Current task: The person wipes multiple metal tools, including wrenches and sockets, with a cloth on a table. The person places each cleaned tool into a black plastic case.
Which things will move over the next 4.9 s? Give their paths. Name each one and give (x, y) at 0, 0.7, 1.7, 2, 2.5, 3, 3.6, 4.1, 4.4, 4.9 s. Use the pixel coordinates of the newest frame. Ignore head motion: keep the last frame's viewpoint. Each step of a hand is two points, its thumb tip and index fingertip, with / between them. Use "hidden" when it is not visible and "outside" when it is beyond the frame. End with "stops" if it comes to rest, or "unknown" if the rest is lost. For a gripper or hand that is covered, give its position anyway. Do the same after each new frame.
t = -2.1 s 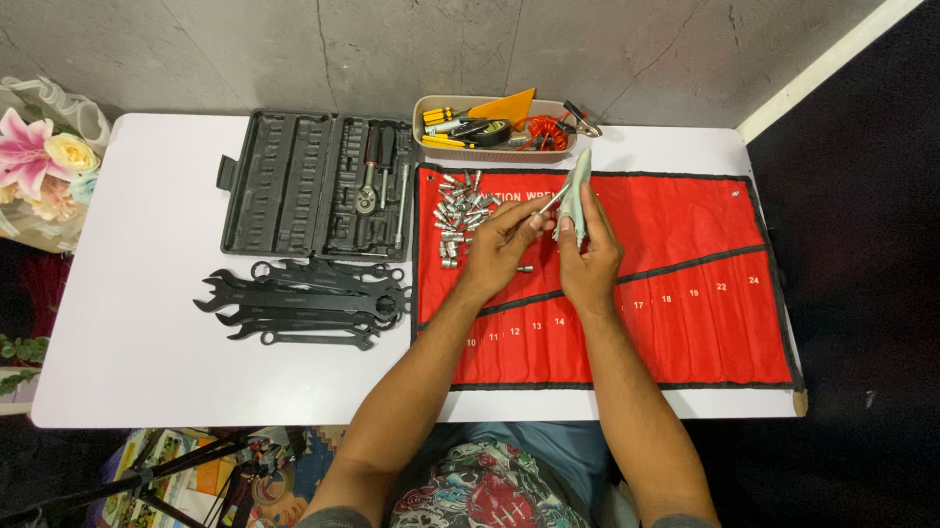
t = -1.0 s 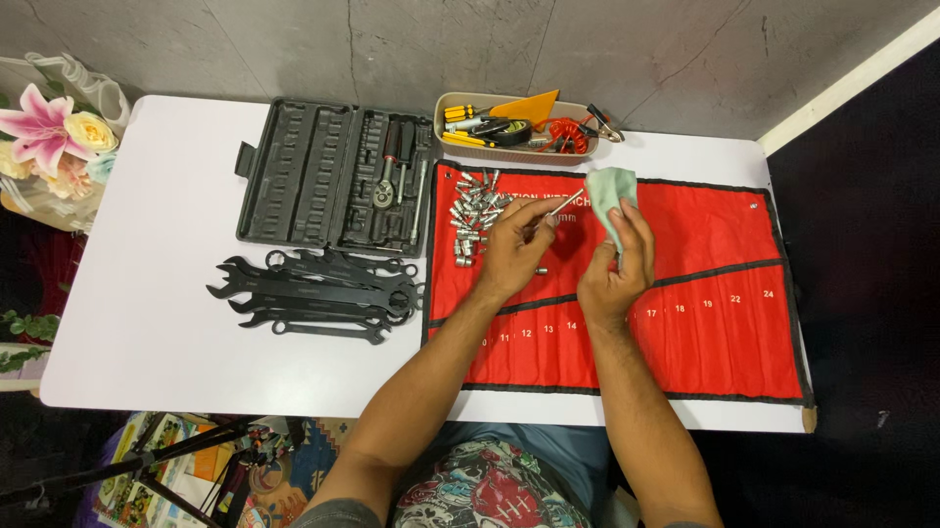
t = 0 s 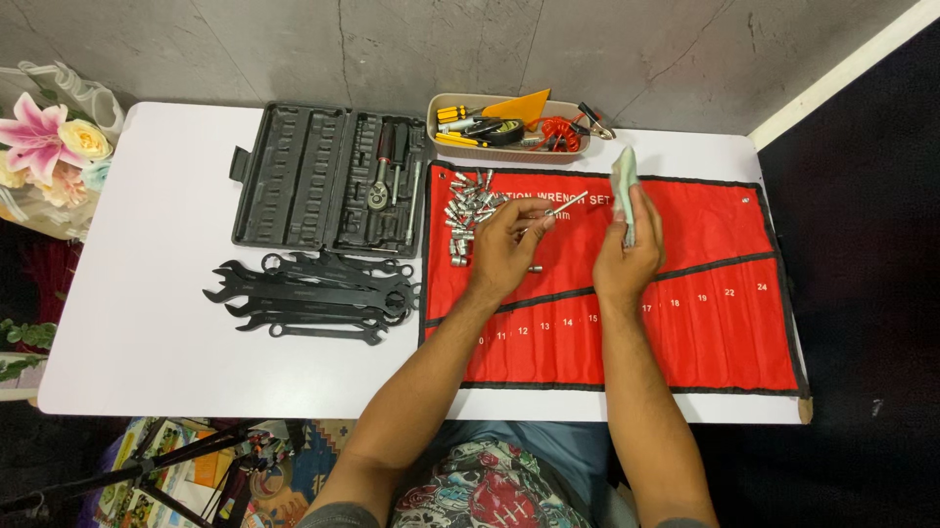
light green cloth: (626, 188) (576, 205) (562, 227) (563, 191) (603, 188) (594, 187) (591, 189) (590, 190) (587, 191) (584, 195)
slim chrome extension bar: (566, 205) (555, 190) (518, 180) (523, 179) (531, 176) (401, 169) (410, 185) (412, 197) stops
left hand: (549, 221)/(547, 205) (546, 219)/(545, 194) (523, 202)/(515, 178) (546, 221)/(529, 188) (528, 196)/(517, 171) (405, 185)/(399, 176) (412, 204)/(409, 196) (398, 196)/(398, 188) (403, 225)/(402, 206) (471, 226)/(470, 218)
right hand: (619, 214)/(631, 184) (584, 224)/(589, 198) (582, 242)/(585, 224) (567, 237)/(550, 215) (603, 229)/(599, 195) (595, 228)/(591, 196) stops

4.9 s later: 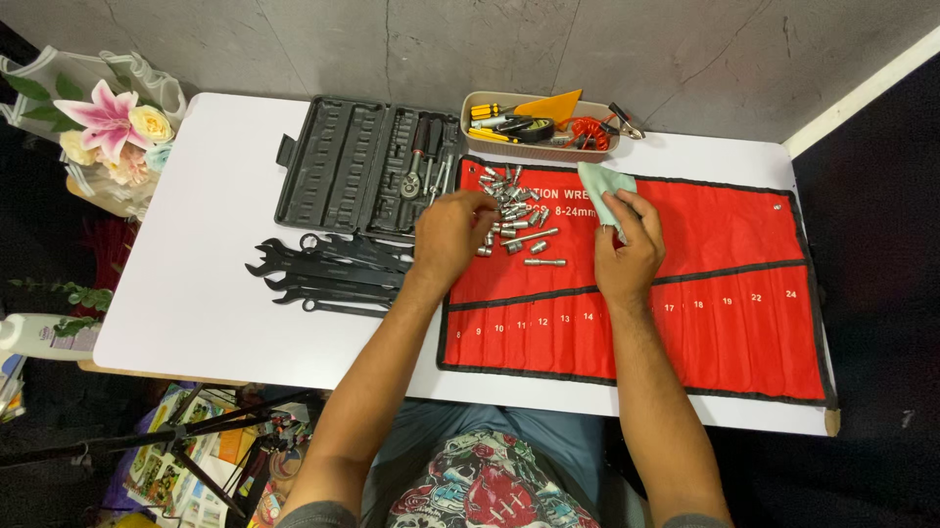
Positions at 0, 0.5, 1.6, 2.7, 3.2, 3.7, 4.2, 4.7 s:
light green cloth: (605, 191) (601, 194) (592, 179) (621, 177) (571, 214) (585, 211) (602, 202) (584, 190)
chrome extension bar: (535, 235) hidden (553, 203) (584, 223) (562, 175) (574, 184) (574, 204) (577, 195)
left hand: (492, 217)/(491, 209) (555, 239)/(552, 228) (545, 214)/(544, 177) (576, 252)/(586, 217) (558, 225)/(557, 187) (557, 222)/(571, 188) (551, 205)/(554, 185) (568, 237)/(570, 197)
right hand: (609, 226)/(607, 195) (605, 227)/(604, 198) (593, 226)/(583, 180) (618, 221)/(614, 174) (567, 240)/(577, 201) (569, 229)/(584, 198) (604, 210)/(606, 192) (585, 223)/(595, 186)

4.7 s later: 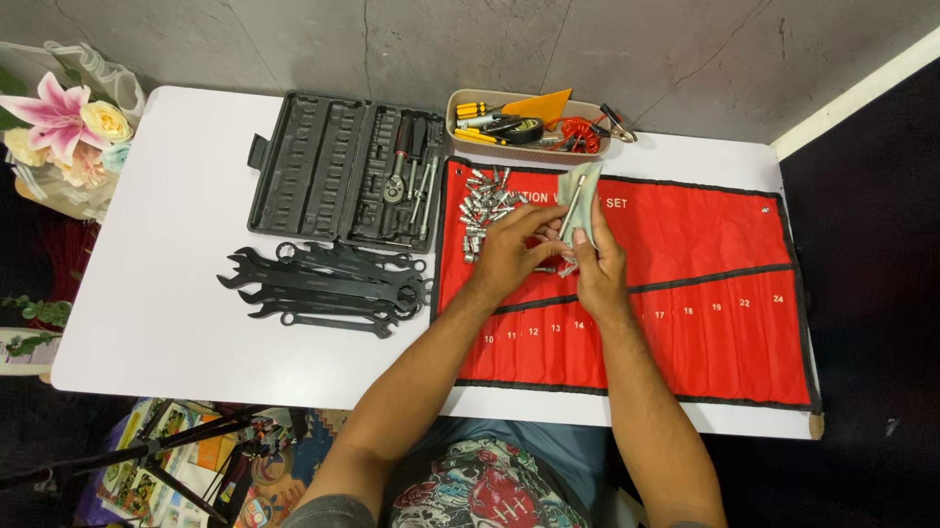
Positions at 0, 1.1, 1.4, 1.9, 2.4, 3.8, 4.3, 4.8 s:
light green cloth: (579, 198) (565, 226) (569, 211) (557, 226) (565, 226) (554, 221) stops
chrome extension bar: (573, 205) (563, 187) (574, 197) (539, 206) (540, 195) (457, 145) (384, 110) (431, 122)
left hand: (563, 246)/(565, 206) (555, 239)/(555, 199) (555, 240)/(557, 213) (543, 227)/(541, 183) (543, 220)/(533, 178) (462, 168)/(457, 151) (406, 118)/(396, 104) (421, 125)/(417, 110)
right hand: (580, 232)/(589, 193) (577, 244)/(568, 212) (575, 237)/(580, 198) (546, 259)/(559, 205) (560, 236)/(561, 211) (564, 244)/(558, 209) stops

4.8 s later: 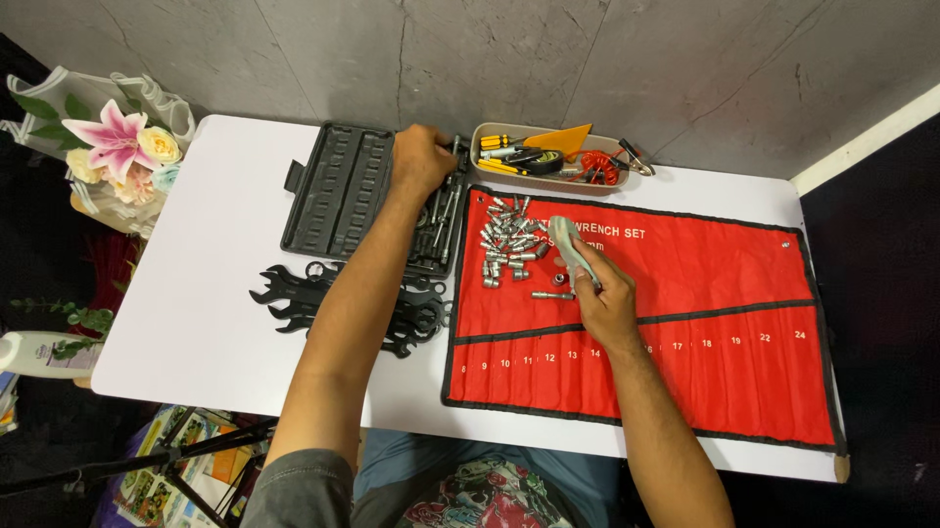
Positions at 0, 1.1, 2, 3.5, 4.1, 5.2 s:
light green cloth: (570, 249) (572, 250) (570, 251) (587, 231) (577, 249) (586, 241)
short chrome extension bar: (552, 295) (552, 295) (552, 295) (574, 244) (550, 227) (538, 216)
left hand: (446, 152)/(443, 139) (455, 180)/(447, 164) (456, 216)/(449, 196) (575, 255)/(575, 236) (564, 254)/(556, 207) (533, 226)/(527, 205)
right hand: (578, 269)/(574, 237) (581, 269)/(575, 238) (579, 270)/(573, 240) (582, 263)/(589, 224) (589, 272)/(580, 247) (597, 264)/(590, 238)

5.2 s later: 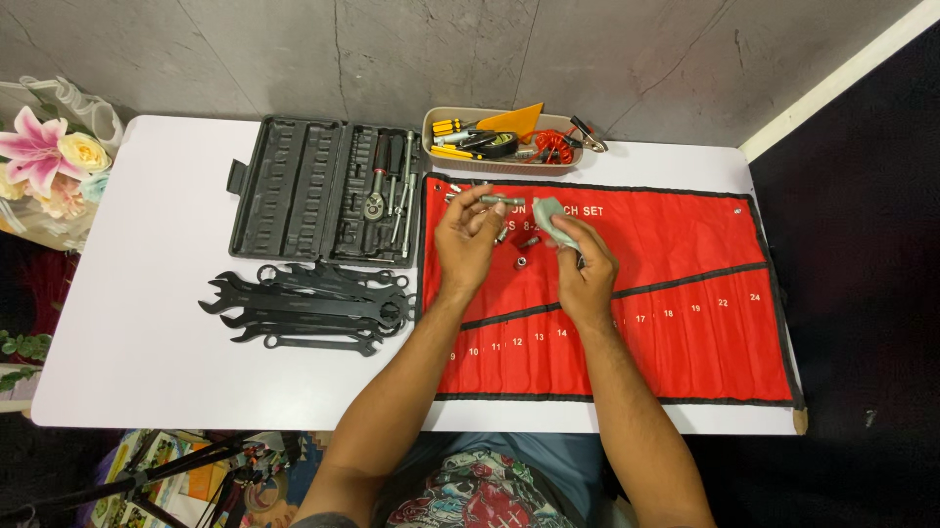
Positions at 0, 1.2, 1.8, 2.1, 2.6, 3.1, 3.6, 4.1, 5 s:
short chrome extension bar: (502, 199) (521, 217) (520, 218) (519, 218) (518, 219) (512, 212) (507, 204) (474, 209) (409, 218)
left hand: (498, 211)/(490, 189) (524, 228)/(522, 197) (525, 236)/(512, 194) (530, 238)/(530, 206) (520, 226)/(510, 216) (528, 239)/(517, 195) (520, 222)/(501, 180) (548, 245)/(525, 189) (426, 234)/(419, 188)
right hand: (565, 243)/(556, 217) (567, 246)/(551, 222) (549, 252)/(543, 213) (556, 252)/(546, 216) (555, 250)/(550, 216) (559, 252)/(547, 230) (567, 252)/(557, 230) (550, 242)/(549, 208) (578, 247)/(565, 221)

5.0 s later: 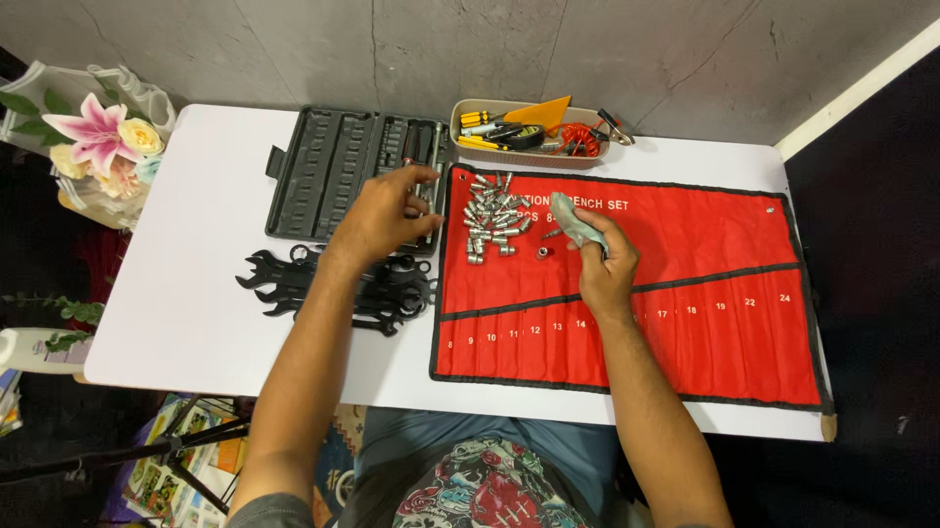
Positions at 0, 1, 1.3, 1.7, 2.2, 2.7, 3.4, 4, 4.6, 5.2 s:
light green cloth: (574, 221) (574, 222) (582, 219) (591, 218) (590, 217) (586, 217) (559, 215) (567, 216) (534, 220) (508, 189)
short chrome extension bar: (421, 205) (406, 221) stops
small chrome bit socket: hidden hidden hidden hidden hidden hidden (543, 214) (534, 211) (515, 206) (481, 206)
left hand: (437, 222)/(432, 176) (407, 247)/(411, 199) (449, 245)/(453, 207) (525, 274)/(532, 247) (516, 243)/(521, 226) (472, 188)/(474, 194) (544, 214)/(554, 200) (526, 217)/(534, 198) (514, 221)/(515, 202) (473, 213)/(474, 204)
right hand: (589, 239)/(577, 213) (588, 240)/(578, 214) (594, 235)/(585, 208) (599, 237)/(596, 208) (598, 237)/(595, 208) (596, 239)/(592, 209) (567, 242)/(568, 203) (580, 242)/(575, 210) (547, 252)/(529, 215) (518, 223)/(493, 186)

